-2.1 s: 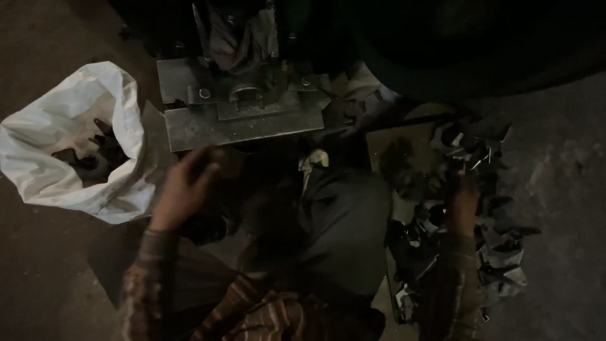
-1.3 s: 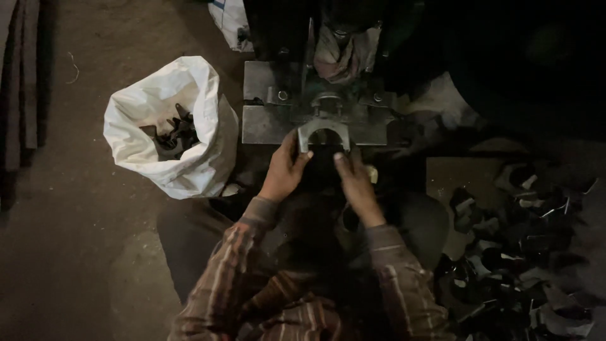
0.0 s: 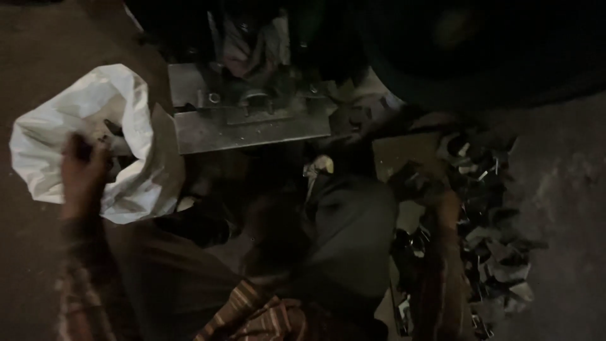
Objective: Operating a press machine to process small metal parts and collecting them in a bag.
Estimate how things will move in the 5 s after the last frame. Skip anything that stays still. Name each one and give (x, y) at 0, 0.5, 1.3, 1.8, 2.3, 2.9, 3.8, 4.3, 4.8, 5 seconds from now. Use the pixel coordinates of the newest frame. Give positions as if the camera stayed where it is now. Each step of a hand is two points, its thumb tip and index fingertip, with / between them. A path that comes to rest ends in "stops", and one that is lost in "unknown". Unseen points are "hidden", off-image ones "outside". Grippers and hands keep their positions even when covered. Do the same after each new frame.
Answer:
white woven sack of metal parts: (97, 144) (97, 144) (97, 144) (97, 144) (97, 144) (97, 144) (97, 144) (97, 144) (107, 167) (81, 170)
U-shaped metal bracket: (426, 186) (278, 163) (254, 97) (65, 147) hidden hidden hidden hidden hidden hidden
U-shaped metal bracket: hidden hidden hidden hidden (401, 163) (261, 117) (250, 102) (58, 143) hidden hidden
left hand: (101, 145)/(90, 138) (253, 164)/(256, 133) (233, 109)/(214, 86) (76, 155)/(71, 158) (227, 178)/(220, 158) (250, 140)/(231, 119) (229, 116)/(215, 98) (87, 151)/(78, 162) (195, 183)/(193, 178) (170, 180)/(157, 175)
right hand: (435, 184)/(441, 181) (287, 159)/(283, 142) (271, 122)/(286, 101) (467, 174)/(462, 171) (411, 166)/(414, 156) (286, 138)/(288, 124) (266, 123)/(277, 103) (302, 193)/(303, 177) (283, 191)/(286, 177) (276, 191)/(281, 176)

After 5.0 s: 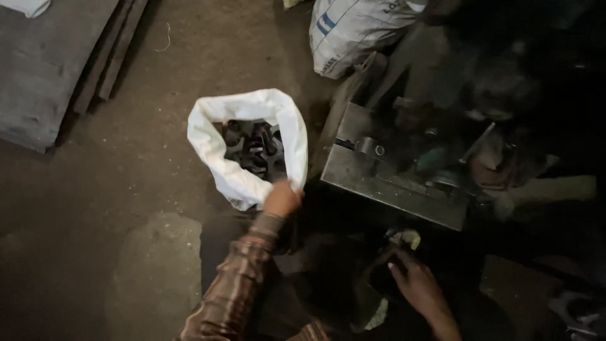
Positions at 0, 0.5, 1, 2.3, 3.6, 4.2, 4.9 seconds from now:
white woven sack of metal parts: (249, 149) (262, 142) (255, 144) (310, 158) stops
left hand: (296, 190)/(287, 180) (233, 166)/(224, 153) (217, 187)/(203, 183) (318, 216)/(318, 193) (325, 266)/(326, 252) (328, 266)/(326, 251) (328, 262)/(327, 250)
right hand: (392, 267)/(398, 253) (393, 268)/(398, 258) (388, 271)/(392, 259) outside (539, 323)/(562, 331) outside outside

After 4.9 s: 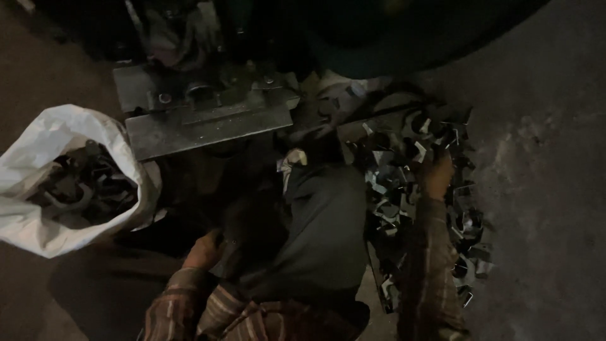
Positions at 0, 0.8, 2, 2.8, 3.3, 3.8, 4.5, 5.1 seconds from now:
U-shaped metal bracket: (428, 150) (317, 124) (192, 119) hidden hidden hidden hidden hidden
U-shaped metal bracket: hidden hidden hidden (380, 173) (278, 154) (213, 117) (177, 133) hidden
left hand: (226, 241)/(221, 231) (229, 208)/(211, 177) (159, 147)/(149, 129) (149, 197)/(142, 176) (275, 194)/(274, 194) (201, 141)/(184, 118) (142, 152)/(151, 137) (161, 191)/(156, 172)
right hand: (418, 152)/(425, 140) (328, 149)/(345, 132) (218, 153)/(225, 133) (379, 192)/(378, 192) (282, 193)/(282, 181) (229, 145)/(244, 118) (243, 151)/(249, 123) (378, 176)/(373, 165)

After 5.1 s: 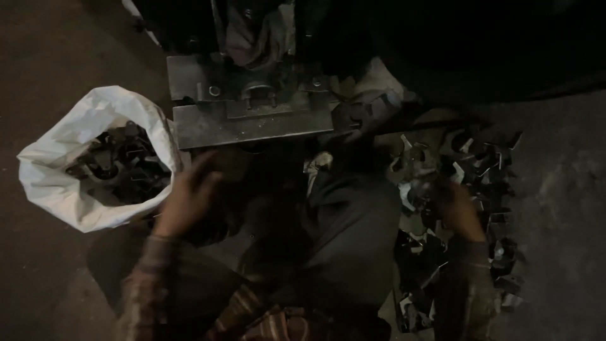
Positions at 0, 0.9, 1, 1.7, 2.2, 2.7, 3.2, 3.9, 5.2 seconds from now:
U-shaped metal bracket: (426, 182) (273, 103) (273, 103) hidden hidden hidden hidden hidden hidden
U-shaped metal bracket: hidden hidden hidden hidden (464, 218) (290, 126) (270, 102) (132, 157) hidden
U-shaped metal bracket: hidden hidden hidden hidden hidden hidden hidden (427, 199) (274, 99)
left hand: (220, 177)/(217, 157) (258, 123)/(237, 93) (258, 123)/(237, 93) (151, 170)/(127, 149) (224, 190)/(218, 166) (273, 153)/(259, 125) (257, 119)/(237, 89) (134, 162)/(114, 148) (260, 121)/(242, 91)
right hand: (430, 193)/(425, 181) (299, 122)/(301, 116) (298, 119)/(299, 109) (433, 206)/(447, 189) (454, 212)/(463, 203) (303, 135)/(319, 119) (285, 126)/(298, 107) (414, 214)/(427, 202) (286, 123)/(296, 109)

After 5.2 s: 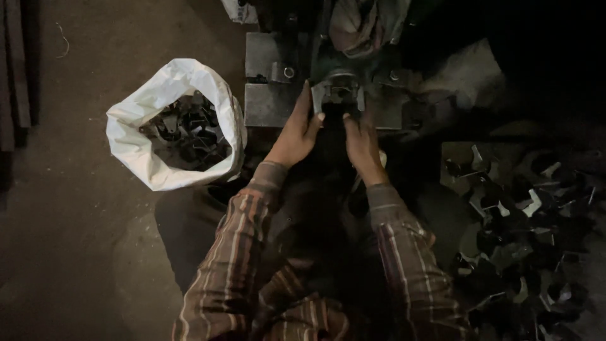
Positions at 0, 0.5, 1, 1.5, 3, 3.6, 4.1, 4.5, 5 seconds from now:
U-shaped metal bracket: (338, 94) (291, 103) hidden hidden hidden hidden hidden hidden hidden
U-shaped metal bracket: hidden hidden (483, 204) (400, 195) (305, 104) hidden hidden hidden hidden
U-shaped metal bracket: hidden hidden hidden hidden hidden (485, 187) (336, 126) (335, 92) (293, 97)
left hand: (322, 115)/(307, 81) (271, 115)/(270, 96) (203, 140)/(192, 121) (363, 194)/(367, 162) (281, 114)/(282, 101) (219, 148)/(215, 138) (326, 151)/(320, 136) (313, 110)/(299, 73) (264, 111)/(267, 96)
right hand: (346, 120)/(357, 106) (340, 127)/(343, 115) (484, 194)/(495, 195) (432, 190)/(426, 181) (367, 140)/(383, 110) (483, 183)/(478, 182) (348, 167)/(376, 145) (338, 125)/(362, 102) (372, 128)/(386, 102)

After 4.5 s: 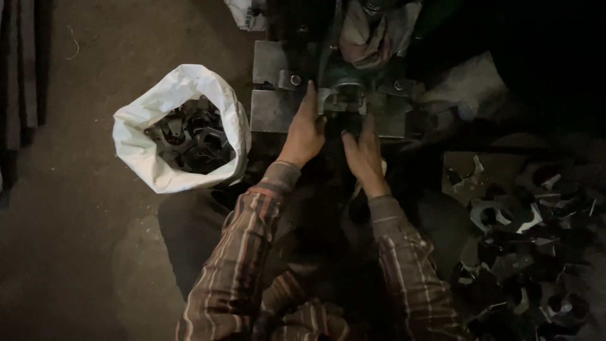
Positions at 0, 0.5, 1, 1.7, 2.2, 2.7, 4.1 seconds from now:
U-shaped metal bracket: (342, 99) (300, 103) hidden hidden hidden hidden hidden
U-shaped metal bracket: hidden hidden (463, 178) (347, 133) (346, 100) (222, 116) hidden
left hand: (320, 116)/(308, 80) (272, 116)/(275, 102) (242, 152)/(240, 139) (330, 156)/(325, 139) (324, 121)/(312, 89) (214, 133)/(215, 124) (373, 182)/(356, 137)
right hand: (344, 131)/(369, 109) (379, 136)/(393, 111) (463, 178)/(463, 175) (364, 163)/(387, 138) (355, 127)/(372, 108) (465, 188)/(466, 174) (427, 146)/(441, 149)

